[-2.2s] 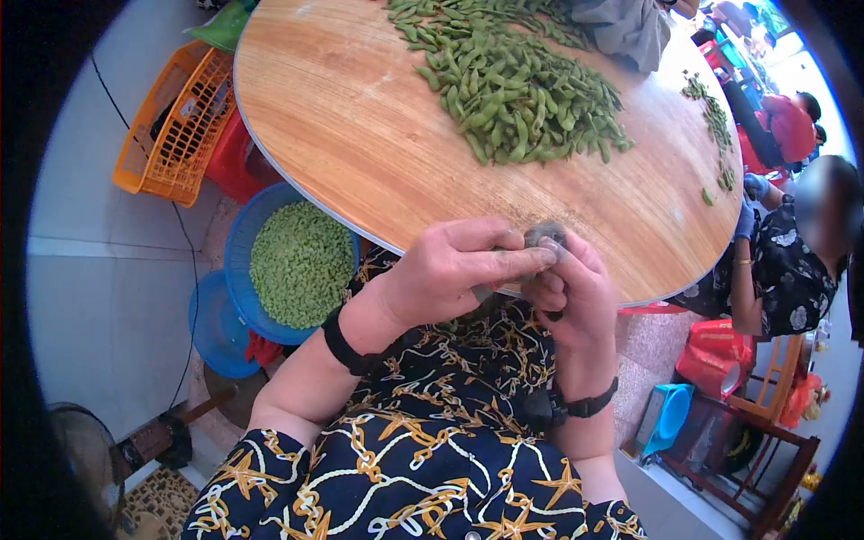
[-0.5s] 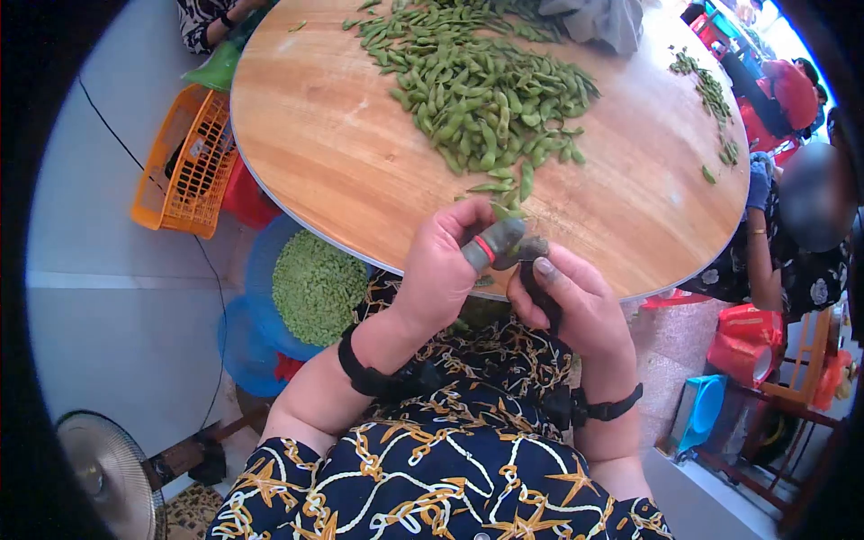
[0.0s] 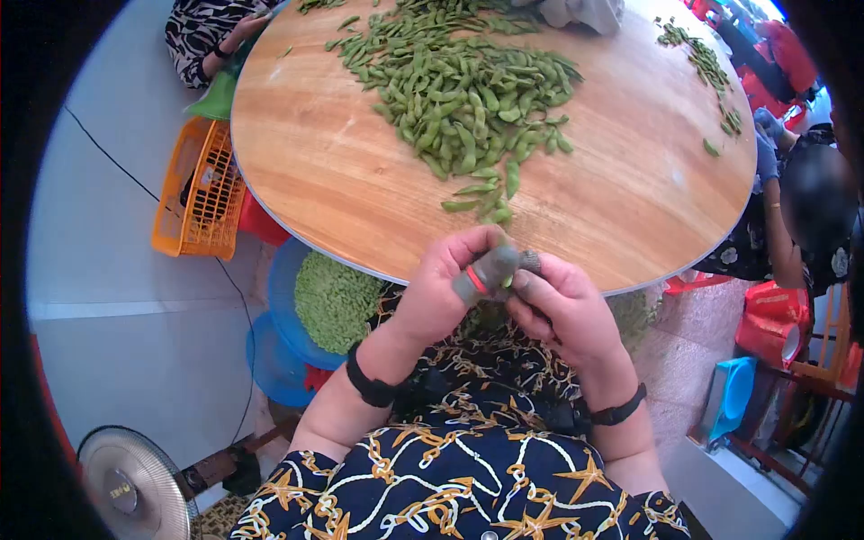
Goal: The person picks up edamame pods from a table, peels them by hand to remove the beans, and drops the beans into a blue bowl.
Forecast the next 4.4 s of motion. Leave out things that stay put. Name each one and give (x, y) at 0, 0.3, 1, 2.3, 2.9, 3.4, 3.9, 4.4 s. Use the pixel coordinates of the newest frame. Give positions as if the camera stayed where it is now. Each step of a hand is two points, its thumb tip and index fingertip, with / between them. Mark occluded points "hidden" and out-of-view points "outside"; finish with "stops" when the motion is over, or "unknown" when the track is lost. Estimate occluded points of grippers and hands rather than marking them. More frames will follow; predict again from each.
small dark-handled knife: (537, 310) (537, 316) (536, 329) (524, 310) (527, 286) (512, 276) (484, 277) (457, 320)
green edamame pod: (495, 216) (495, 216) (495, 216) (491, 257) (484, 253) (477, 279) (440, 301) (423, 355)
left hand: (515, 272)/(512, 267) (513, 279)/(513, 262) (468, 291)/(501, 276) (484, 239)/(485, 231) (507, 273)/(493, 255) (463, 283)/(464, 226) (421, 293)/(433, 263) (390, 222)/(391, 209)
right hand: (520, 278)/(513, 295) (528, 280)/(523, 294) (515, 264)/(506, 274) (509, 266)/(501, 291) (503, 273)/(499, 281) (481, 272)/(483, 252) (448, 276)/(445, 271) (435, 335)/(440, 321)

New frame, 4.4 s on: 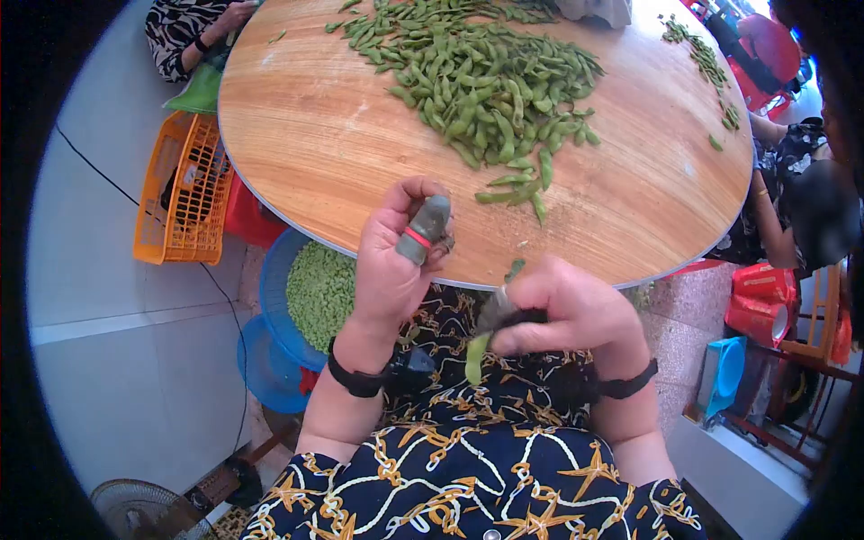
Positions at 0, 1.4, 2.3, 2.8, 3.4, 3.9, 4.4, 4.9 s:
small dark-handled knife: (520, 319) (558, 291) (578, 257) (565, 273) (549, 292) (551, 256) (552, 227) (572, 233)
green edamame pod: (494, 197) (512, 220) (513, 246) (556, 232) hidden hidden hidden hidden
green edamame pod: (539, 207) (539, 207) (539, 207) (539, 207) (521, 251) (499, 242) (538, 280) (529, 278)
handful of shelled green beans: hidden hidden hidden (512, 250) (491, 249) (474, 265) hidden hidden
left hand: (440, 215)/(439, 199) (514, 241)/(509, 226) (493, 268)/(515, 254) (536, 262)/(537, 234) (516, 252)/(512, 234) (513, 271)/(503, 242) (507, 300)/(519, 280) (514, 277)/(527, 248)
right hand: (500, 336)/(498, 320) (547, 252)/(537, 276) (564, 238)/(561, 225) (567, 239)/(555, 255) (545, 260)/(531, 283) (530, 265)/(516, 264) (542, 228)/(559, 222) (553, 231)/(566, 226)

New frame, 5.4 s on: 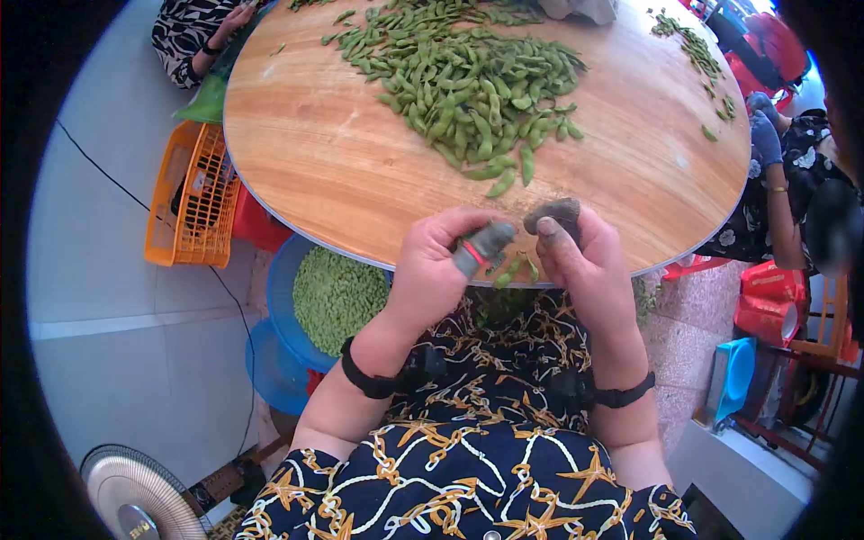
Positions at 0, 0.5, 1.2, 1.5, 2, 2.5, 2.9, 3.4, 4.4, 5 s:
small dark-handled knife: (568, 229) (522, 288) (533, 246) (535, 193) (548, 205) (539, 254) (542, 279) (505, 193) (518, 259) (511, 282)
green edamame pod: (505, 228) (496, 251) (485, 212) hidden hidden hidden hidden hidden hidden hidden
green edamame pod: (501, 184) (501, 184) (501, 184) (499, 185) (511, 194) (506, 223) (512, 244) (461, 207) hidden hidden
green edamame pod: hidden hidden hidden hidden (479, 177) (479, 177) (479, 177) (479, 177) (485, 200) (482, 237)
handful of shelled green beans: hidden hidden (463, 227) (458, 231) (451, 238) (450, 213) (433, 212) (415, 210) hidden hidden
left hand: (508, 245)/(516, 223) (470, 240)/(479, 229) (499, 235)/(491, 221) (450, 206)/(456, 190) (489, 246)/(499, 220) (491, 207)/(491, 198) (497, 231)/(504, 221) (437, 212)/(440, 188) (475, 223)/(484, 214) (469, 229)/(476, 218)
right hand: (537, 227)/(531, 235) (509, 256)/(504, 278) (507, 238)/(505, 254) (503, 199)/(509, 193) (521, 204)/(533, 195) (529, 222)/(522, 248) (525, 236)/(512, 258) (481, 185)/(488, 182) (513, 222)/(487, 228) (487, 234)/(476, 250)

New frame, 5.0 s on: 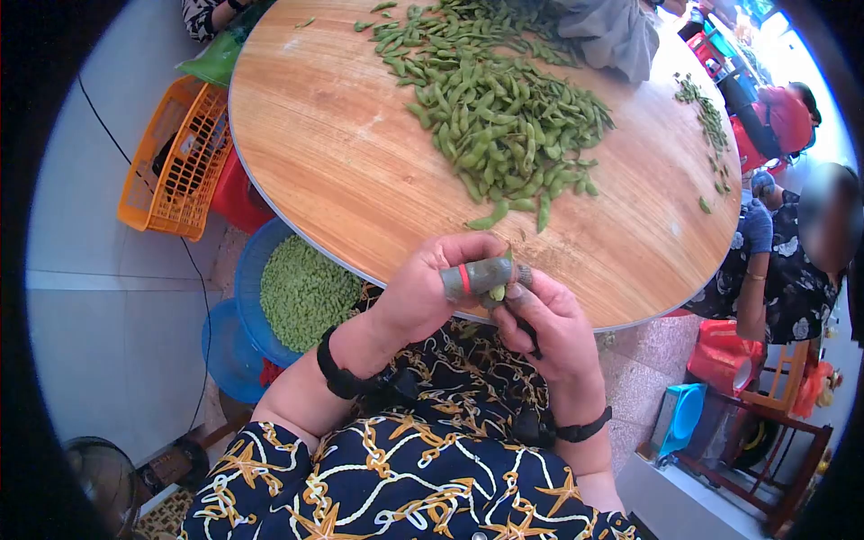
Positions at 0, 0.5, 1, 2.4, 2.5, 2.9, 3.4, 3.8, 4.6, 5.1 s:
small dark-handled knife: (527, 331) (535, 298) (541, 267) (523, 323) (524, 328) (541, 300) (549, 317) (547, 312) (542, 301) (567, 238)
green edamame pod: (501, 281) (490, 257) (500, 295) hidden hidden hidden hidden hidden hidden hidden
green edamame pod: (487, 217) (487, 217) hidden (477, 250) (489, 259) (496, 259) (515, 254) (524, 275) (518, 290) hidden
handful of shelled green beans: hidden (438, 253) (440, 278) (452, 267) (460, 272) (470, 269) (474, 265) (477, 262) hidden hidden
left hand: (499, 276)/(504, 265) (477, 262)/(487, 235) (480, 292)/(482, 251) (494, 273)/(492, 258) (500, 285)/(500, 272) (513, 286)/(507, 267) (489, 250)/(511, 244) (513, 269)/(515, 250) (510, 296)/(519, 278) (470, 231)/(475, 218)
right hand: (512, 283)/(498, 296) (499, 279)/(486, 292) (509, 265)/(512, 255) (515, 287)/(499, 302) (515, 289)/(498, 304) (514, 294)/(510, 298) (531, 275)/(523, 291) (527, 288)/(521, 302) (523, 301)/(534, 299) (542, 233)/(560, 229)

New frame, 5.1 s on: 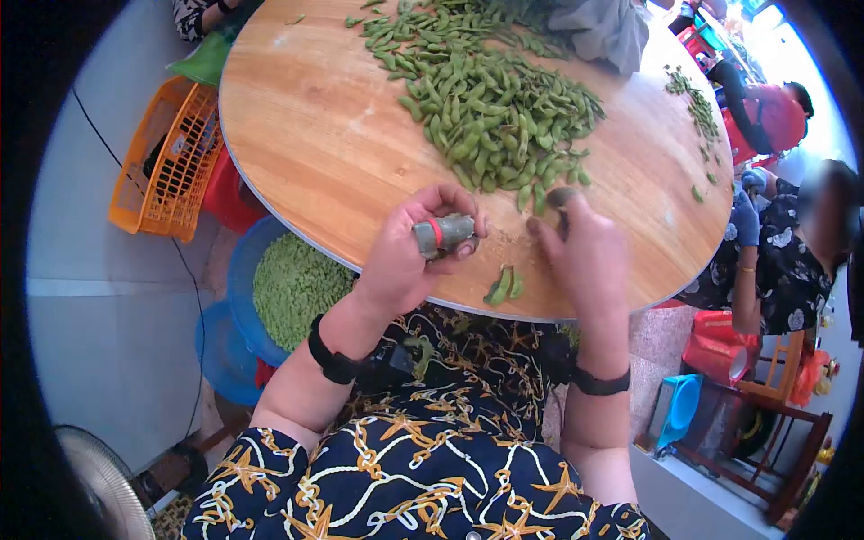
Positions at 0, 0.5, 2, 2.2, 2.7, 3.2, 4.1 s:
small dark-handled knife: (562, 227) (576, 256) hidden (544, 237) hidden hidden (524, 308)
green edamame pod: (540, 200) (521, 251) (509, 255) (489, 241) (498, 262) hidden hidden
green edamame pod: hidden (512, 214) (512, 214) (512, 214) (512, 214) (509, 229) (502, 262)
handful of shelled green beans: hidden (491, 254) hidden hidden (451, 245) (458, 289) (449, 245)
left hand: (463, 220)/(469, 207) (514, 267)/(531, 240) (484, 234)/(488, 229) (468, 222)/(468, 215) (493, 248)/(496, 234) (499, 313)/(510, 292) (479, 249)/(473, 242)
right hand: (536, 222)/(554, 219) (546, 257)/(540, 252) (521, 271)/(513, 288) (533, 229)/(533, 211) (505, 261)/(495, 278) (516, 226)/(521, 221) (522, 269)/(506, 299)

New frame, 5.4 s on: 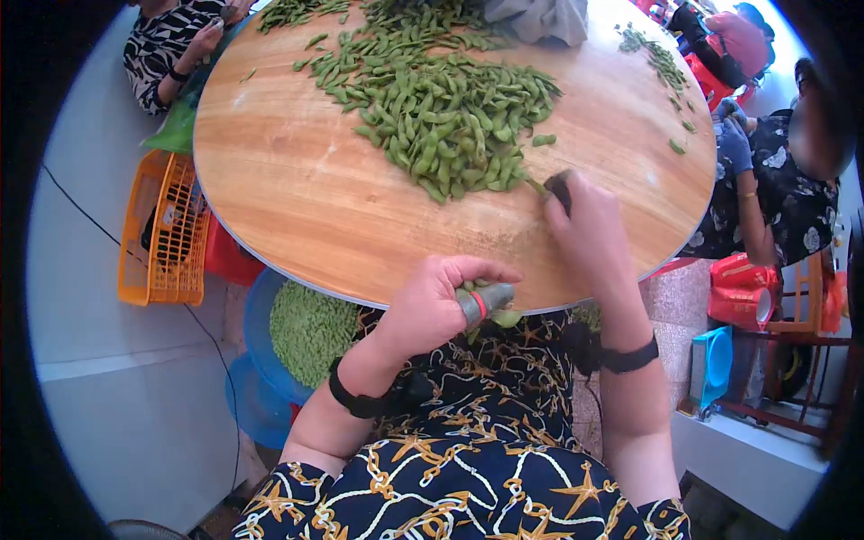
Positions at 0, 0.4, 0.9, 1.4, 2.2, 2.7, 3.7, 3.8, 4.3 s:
small dark-handled knife: (562, 197) (553, 239) (535, 310) (531, 303) (533, 248) (548, 299) hidden hidden (556, 223)
green edamame pod: (535, 185) (503, 260) (505, 267) (491, 250) hidden hidden hidden hidden hidden
green edamame pod: hidden (528, 211) (528, 211) (528, 211) (492, 247) (500, 268) (478, 239) (482, 239) (490, 253)
handful of shelled green beans: (471, 285) (467, 276) (461, 264) (452, 262) hidden hidden hidden hidden hidden
left hand: (507, 297)/(517, 287) (486, 251)/(489, 241) (499, 258)/(497, 254) (475, 260)/(481, 243) (331, 292)/(318, 260) (495, 256)/(497, 242) (483, 251)/(485, 237) (474, 250)/(480, 232) (468, 248)/(475, 227)
right hand: (548, 195)/(561, 191) (515, 277)/(508, 288) (522, 273)/(512, 292) (511, 260)/(505, 278) (500, 257)/(510, 252) (530, 260)/(516, 275) (507, 256)/(500, 274) (510, 244)/(507, 261) (541, 220)/(551, 216)

